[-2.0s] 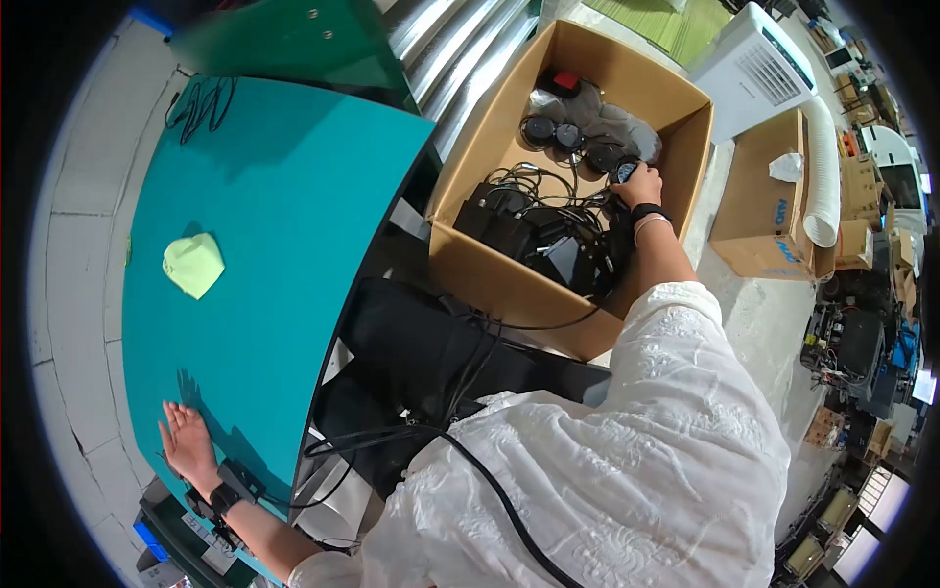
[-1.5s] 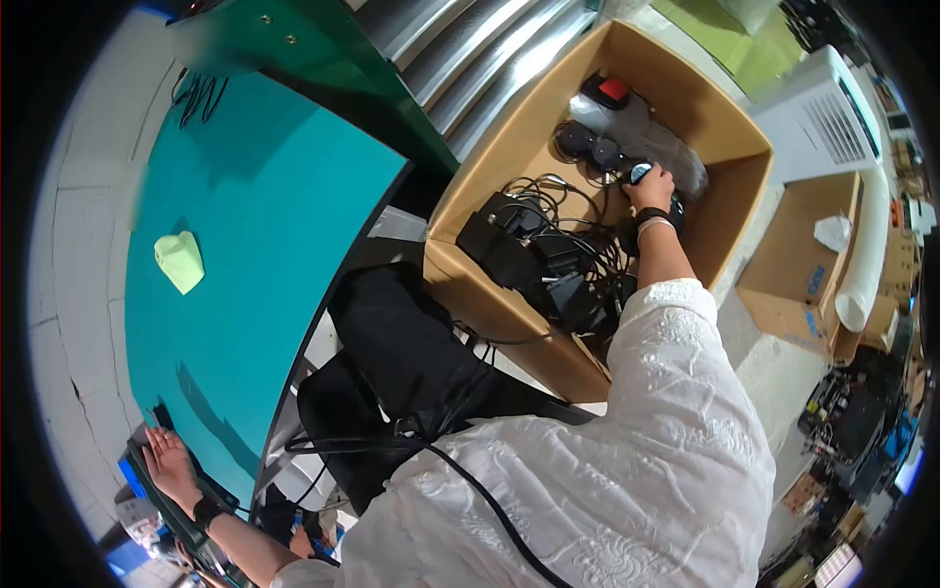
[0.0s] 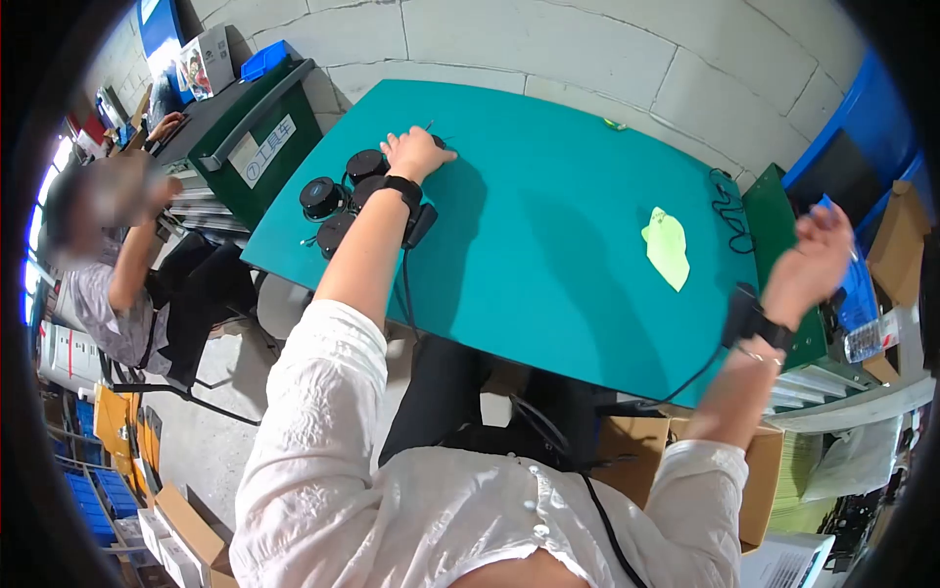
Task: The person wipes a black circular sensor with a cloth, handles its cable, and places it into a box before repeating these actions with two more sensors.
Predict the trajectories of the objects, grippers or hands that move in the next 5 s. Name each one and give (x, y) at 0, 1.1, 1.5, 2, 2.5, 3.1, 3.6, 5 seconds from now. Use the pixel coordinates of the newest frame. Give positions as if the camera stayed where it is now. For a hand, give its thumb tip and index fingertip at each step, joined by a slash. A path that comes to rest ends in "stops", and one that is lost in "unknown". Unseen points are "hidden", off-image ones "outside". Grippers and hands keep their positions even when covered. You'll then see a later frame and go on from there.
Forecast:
black round sensor with blue label: (433, 144) (597, 179) (592, 174) (582, 178) (593, 184) (579, 175) hidden hidden
light green cloth: (667, 245) (667, 245) (667, 245) (658, 248) (629, 203) (633, 217) (569, 170) (575, 173)
left hand: (451, 159)/(414, 138) (582, 162)/(591, 165) (563, 153)/(599, 162) (563, 154)/(580, 152) (569, 158)/(594, 163) (556, 152)/(576, 154) (556, 152)/(592, 162) (555, 162)/(585, 167)
right hand: (840, 226)/(831, 203) (616, 184)/(602, 172) (588, 204)/(617, 155) (661, 246)/(676, 243) (647, 194)/(630, 194) (655, 202)/(642, 193) (563, 220)/(563, 171) (574, 208)/(574, 170)

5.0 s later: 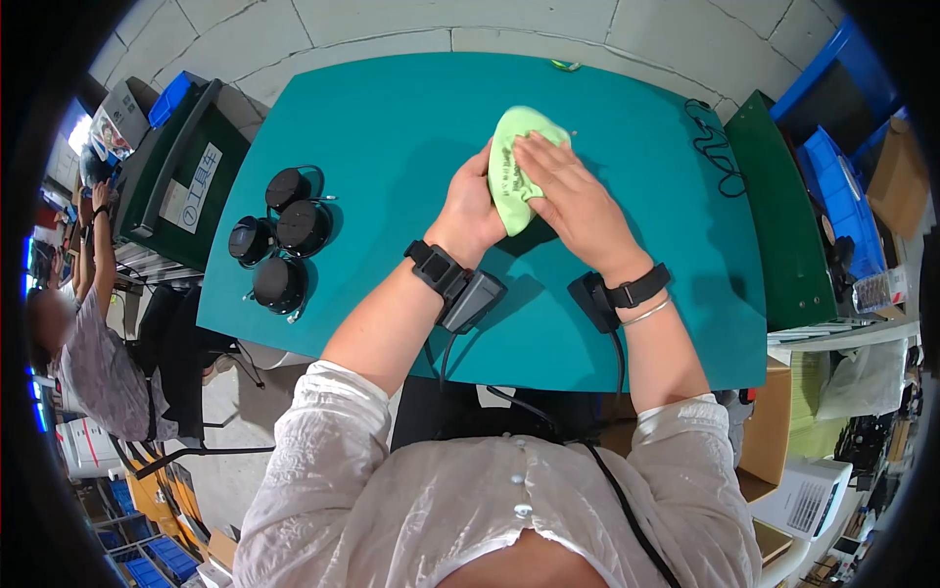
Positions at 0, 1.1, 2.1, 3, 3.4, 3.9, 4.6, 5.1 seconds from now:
black round sensor with blue label: hidden (540, 165) (553, 173) (543, 185) stops
light green cloth: (517, 162) (624, 193) (663, 224) stops
left hand: (495, 137)/(535, 134) (509, 131)/(568, 143) (517, 135)/(559, 133) (499, 129)/(566, 163) (500, 126)/(568, 164) (481, 120)/(561, 157) (475, 117)/(561, 156) (485, 120)/(560, 156)
right hand: (527, 199)/(518, 150) (641, 167)/(639, 141) (590, 160)/(576, 139) (588, 161)/(583, 157) (587, 159)/(589, 168) (582, 167)/(579, 157) (582, 179)/(574, 166) (594, 155)/(584, 159)

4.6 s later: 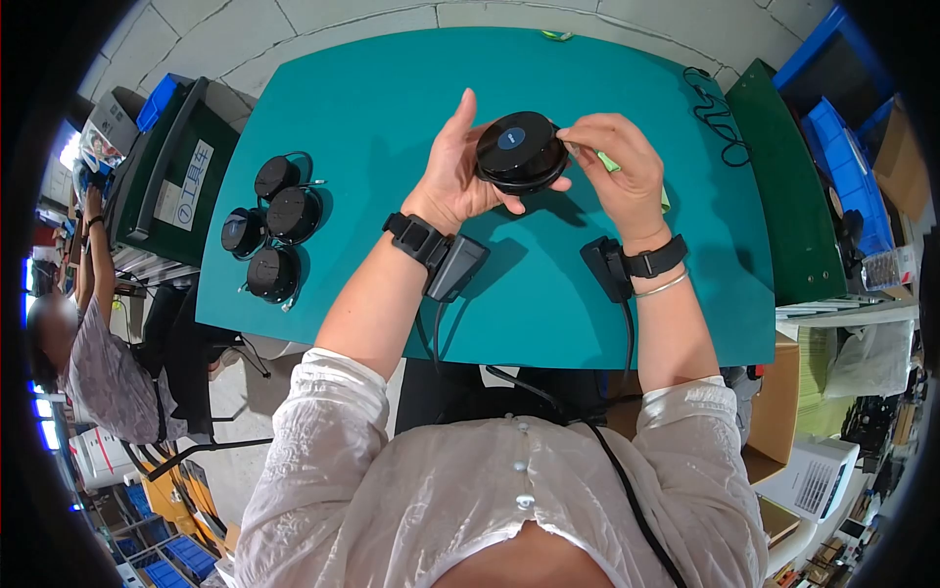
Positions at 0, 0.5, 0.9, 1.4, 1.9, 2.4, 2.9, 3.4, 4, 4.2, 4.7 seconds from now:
black round sensor with blue label: (521, 151) (527, 152) (529, 153) (520, 145) (523, 147) (532, 135) (552, 141) (555, 140) (828, 337) (795, 410) (730, 395)
left hand: (459, 88)/(552, 123) (469, 90)/(551, 124) (469, 91)/(551, 125) (457, 90)/(544, 120) (462, 89)/(544, 119) (468, 86)/(533, 102) (501, 97)/(551, 105) (488, 95)/(548, 103) (503, 111)/(539, 131) (498, 115)/(524, 129) (501, 118)/(513, 124)
right hand: (574, 146)/(565, 132) (586, 120)/(576, 126) (585, 122)/(576, 126) (572, 139)/(565, 126) (573, 138)/(567, 126) (577, 126)/(582, 94) (527, 177)/(564, 91) (537, 175)/(574, 77) (801, 334)/(875, 314) (777, 412)/(811, 405) (716, 404)/(738, 397)

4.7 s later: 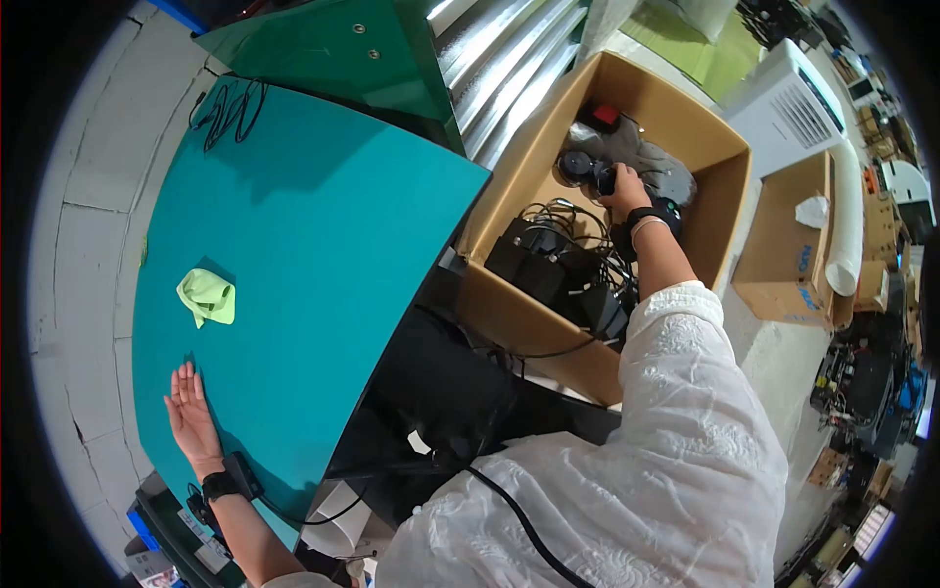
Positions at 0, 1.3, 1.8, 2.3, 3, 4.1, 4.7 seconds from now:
plain black round sensor with white connector: (216, 515) (216, 515) (216, 515) (214, 522) (143, 415) (170, 416) (173, 413)
light green cloth: (207, 297) (207, 297) (207, 297) (207, 297) (207, 297) (188, 300) (177, 294)
left hand: (163, 393)/(175, 369) (163, 395)/(175, 372) (146, 458)/(143, 445) (214, 505)/(203, 517) (157, 416)/(114, 415) (153, 431)/(148, 397) (156, 427)/(154, 396)
right hand: (603, 203)/(615, 167) (620, 104)/(621, 87) (124, 390)/(116, 373) (158, 334)/(158, 328) (134, 417)/(146, 412) (165, 331)/(150, 306) (142, 307)/(157, 299)

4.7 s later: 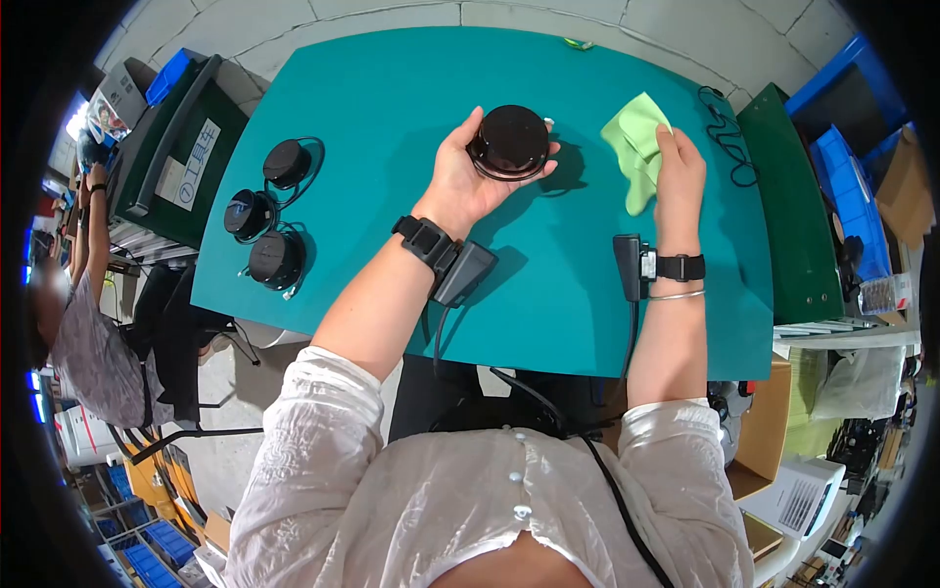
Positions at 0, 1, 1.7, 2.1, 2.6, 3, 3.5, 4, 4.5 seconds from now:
plain black round sensor with white connector: (511, 141) (481, 138) (476, 125) (508, 151) (548, 186) (522, 148) (512, 141) (512, 162) (505, 169)
light green cloth: (636, 144) (493, 143) (508, 138) (502, 149) (565, 128) (659, 163) (641, 147) (657, 159) (657, 159)
left hand: (478, 109)/(532, 113) (463, 109)/(512, 109) (454, 106)/(498, 97) (510, 127)/(546, 130) (521, 136)/(567, 151) (487, 106)/(556, 125) (477, 107)/(546, 122) (492, 102)/(564, 116) (490, 101)/(570, 119)
right hand: (662, 126)/(651, 134) (505, 205)/(499, 169) (506, 201)/(506, 139) (498, 208)/(495, 147) (578, 135)/(575, 150) (666, 145)/(673, 154) (647, 143)/(659, 124) (576, 161)/(559, 137) (573, 170)/(556, 147)

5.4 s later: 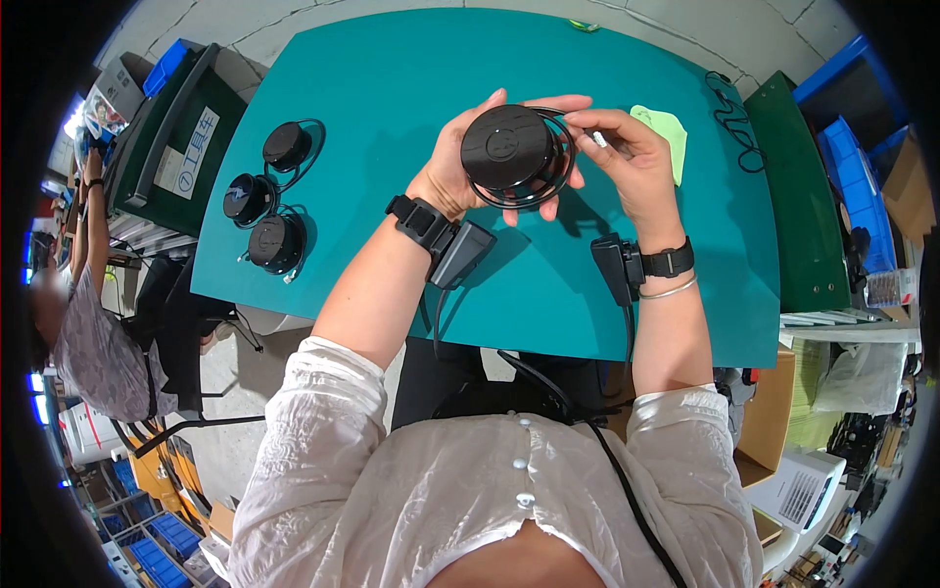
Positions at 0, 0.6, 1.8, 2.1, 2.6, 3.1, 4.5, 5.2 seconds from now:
plain black round sensor with white connector: (513, 153) (525, 134) (537, 137) (540, 139) (538, 135) (515, 123) (508, 121) (521, 119)
left hand: (495, 80)/(584, 109) (497, 83)/(564, 97) (503, 90)/(561, 125) (507, 91)/(567, 127) (501, 87)/(565, 122) (465, 77)/(548, 97) (457, 73)/(547, 96) (477, 74)/(537, 72)
right hand: (579, 139)/(569, 117) (598, 117)/(588, 103) (581, 118)/(588, 139) (585, 122)/(593, 141) (581, 123)/(594, 137) (564, 136)/(574, 131) (581, 125)/(586, 126) (575, 121)/(578, 119)

